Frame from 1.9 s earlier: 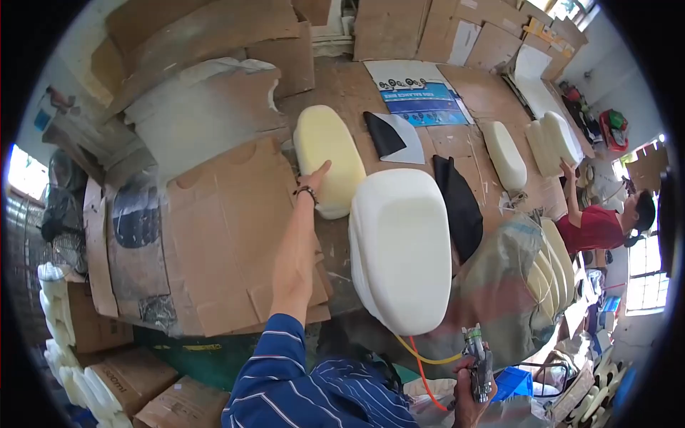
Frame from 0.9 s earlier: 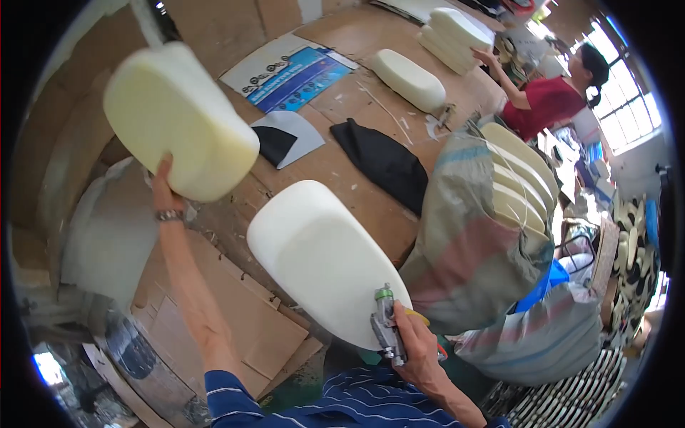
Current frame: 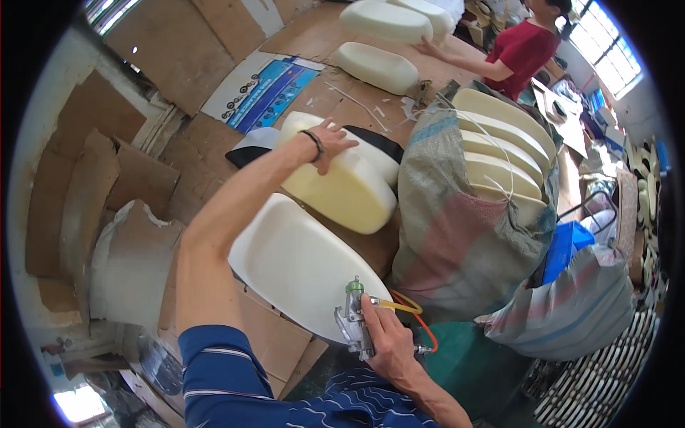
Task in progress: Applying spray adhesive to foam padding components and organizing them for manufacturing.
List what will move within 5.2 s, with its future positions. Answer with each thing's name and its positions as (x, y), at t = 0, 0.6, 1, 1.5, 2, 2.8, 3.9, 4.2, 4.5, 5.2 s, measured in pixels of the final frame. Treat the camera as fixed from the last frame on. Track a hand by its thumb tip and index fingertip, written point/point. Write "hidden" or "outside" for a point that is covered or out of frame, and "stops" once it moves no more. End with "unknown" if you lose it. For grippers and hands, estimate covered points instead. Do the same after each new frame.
metal spray gun with hoses: (356, 319) (368, 332) (465, 367) (526, 379) (512, 379) (506, 381) (511, 384) (518, 379) (521, 378) (536, 365)
yellowish foam pad: (334, 187) (337, 227) stops
cream foam pad: (369, 158) (348, 140) stops
left hand: (320, 168)/(352, 140) (317, 326)/(281, 321) (347, 325)/(315, 323) (361, 325)/(331, 320) (348, 325)/(332, 318) (346, 328)/(343, 323) stops
right hand: (362, 334)/(367, 294) (383, 343)/(375, 310) (467, 373)/(468, 350) (515, 400)/(517, 359) (507, 395)/(510, 357) (501, 397)/(504, 360) (515, 383)/(514, 361) (514, 390)/(509, 371) (519, 387)/(515, 367) (527, 375)/(534, 347)

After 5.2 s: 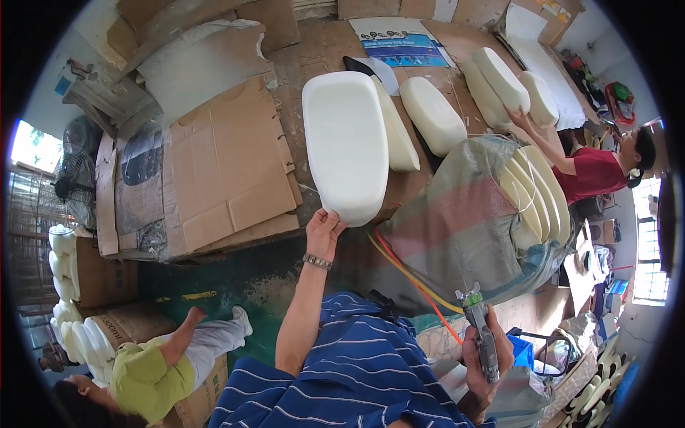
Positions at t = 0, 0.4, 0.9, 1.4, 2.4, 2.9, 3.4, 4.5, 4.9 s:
metal spray gun with hoses: (481, 332) (474, 338) (471, 308) (415, 273) (415, 161) (417, 200) (419, 155) (284, 180) (268, 178)
white foam pad: (346, 144) (350, 143) (332, 143) (212, 155) (146, 226) stops
white foam pad: hidden hidden hidden (307, 161) (360, 144) (364, 145) (364, 141) (233, 168) (215, 159)
left hand: (331, 210)/(333, 207) (335, 208)/(336, 205) (322, 194)/(327, 175) (209, 208)/(210, 194) (336, 187)/(342, 198) (342, 183)/(343, 202) (336, 181)/(350, 192) (240, 208)/(248, 211) (240, 199)/(222, 194)
right hand: (465, 342)/(489, 307) (462, 344)/(485, 310) (456, 328)/(458, 316) (406, 298)/(412, 265) (395, 166)/(420, 148) (392, 172)/(405, 159) (394, 167)/(415, 158) (258, 188)/(287, 160) (249, 190)/(276, 160)

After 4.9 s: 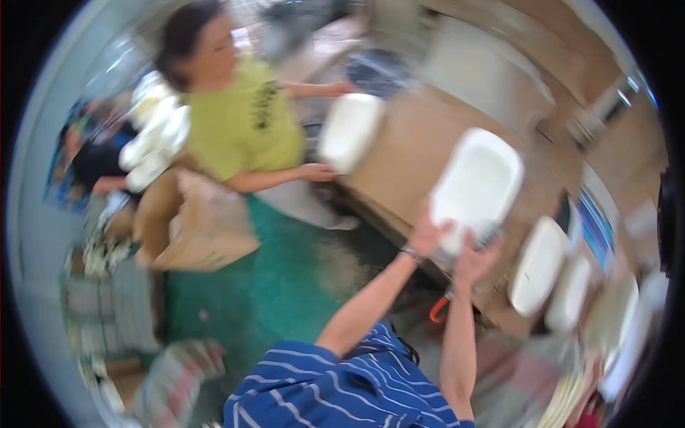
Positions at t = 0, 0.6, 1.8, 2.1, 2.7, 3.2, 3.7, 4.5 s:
metal spray gun with hoses: (484, 238) (488, 273) hidden hidden hidden hidden (474, 375) (448, 380)
white foam pad: (478, 187) (465, 186) (416, 205) (416, 205) (447, 199) (441, 194) (461, 191) (475, 195)
left hand: (451, 224)/(438, 201) (446, 232)/(424, 209) (419, 379)/(419, 366) (448, 301)/(448, 292) (455, 246)/(426, 232) (447, 240)/(438, 240) (441, 246)/(436, 243) (434, 247)/(429, 241)
right hand: (467, 230)/(497, 232) (477, 273)/(501, 265) unknown

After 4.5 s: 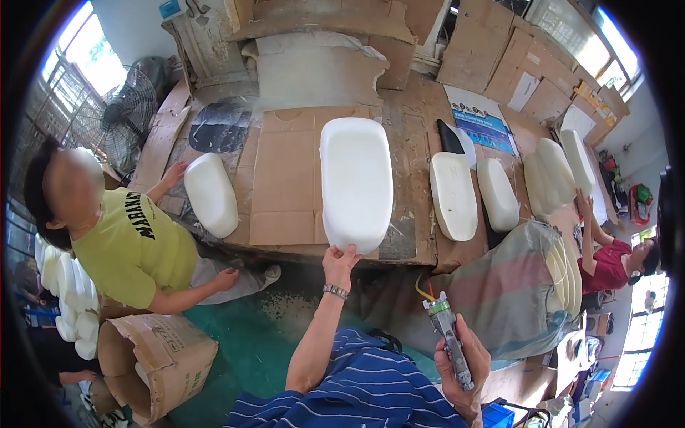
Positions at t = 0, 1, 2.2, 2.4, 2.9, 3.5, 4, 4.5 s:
metal spray gun with hoses: (448, 340) (463, 354) (487, 350) (489, 337) (463, 323) (452, 322) (449, 317) (454, 322)
white foam pad: (356, 182) (356, 184) (357, 183) (349, 185) (274, 180) (229, 164) (204, 188) (204, 188)
left hand: (354, 244)/(346, 242) (349, 244)/(344, 242) (348, 245)/(344, 241) (341, 241)/(340, 231) (287, 233)/(283, 221) (255, 210)/(250, 201) (364, 239)/(342, 234) (357, 237)/(336, 237)
right hand: (437, 354)/(459, 316) (455, 363)/(472, 332) (475, 356)/(494, 328) (477, 347)/(495, 316) (453, 334)/(467, 301) (446, 331)/(453, 303) (439, 330)/(445, 304) (446, 333)/(451, 310)

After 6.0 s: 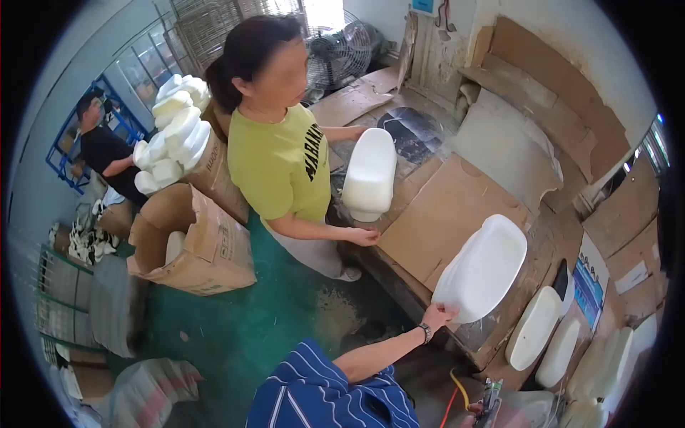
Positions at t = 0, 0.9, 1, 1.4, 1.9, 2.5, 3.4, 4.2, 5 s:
metal spray gun with hoses: (489, 403) (476, 417) (467, 420) (470, 425) outside (488, 427) (474, 416) (474, 423) outside
white foam pad: (485, 267) (488, 261) (488, 263) (490, 264) (493, 267) (496, 264) (495, 233) (465, 207) (465, 207)
white foam pad: hidden hidden hidden hidden hidden hidden (488, 267) (488, 267) (465, 262)
left hand: (452, 304)/(447, 308) (439, 297)/(433, 294) (439, 296)/(433, 294) (438, 294)/(433, 292) (438, 294)/(433, 292) (438, 293)/(434, 292) (407, 256)/(408, 245) (363, 324)/(363, 322) (424, 298)/(424, 294)
right hand: (472, 414)/(493, 396) (459, 422)/(489, 405) (456, 426)/(486, 408) outside/(486, 413) outside/(473, 424) outside/(502, 415) (460, 424)/(490, 404) outside/(484, 411) outside/(470, 427)

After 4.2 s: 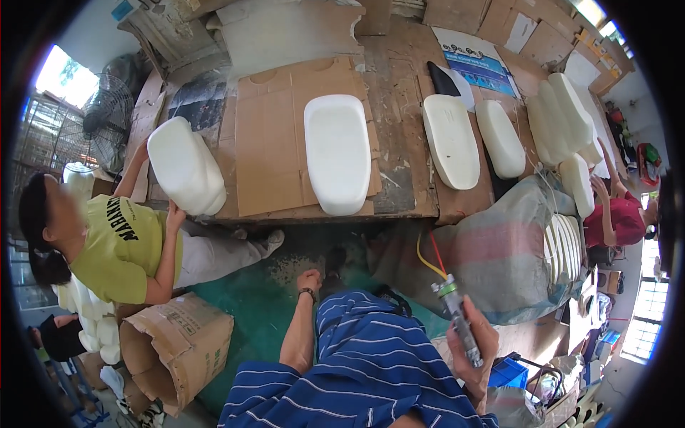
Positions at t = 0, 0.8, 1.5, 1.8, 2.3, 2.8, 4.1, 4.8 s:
metal spray gun with hoses: (458, 319) (452, 344) (455, 309) (438, 311) (440, 312) (440, 296) (440, 312) (446, 326)
white foam pad: (337, 153) (337, 157) (323, 151) (260, 171) (172, 163) stops
left hand: (318, 272)/(317, 270) (332, 216)/(330, 211) (317, 203)/(312, 191) (281, 226)/(273, 210) (280, 217)/(277, 201) (328, 251)/(319, 246) (336, 236)/(327, 230) (323, 268)/(318, 263)
right hand: (447, 338)/(458, 302) (454, 356)/(462, 321) (446, 323)/(462, 285) (434, 326)/(444, 288) (434, 328)/(445, 290) (439, 315)/(446, 283) (433, 323)/(444, 289) (441, 342)/(448, 307)

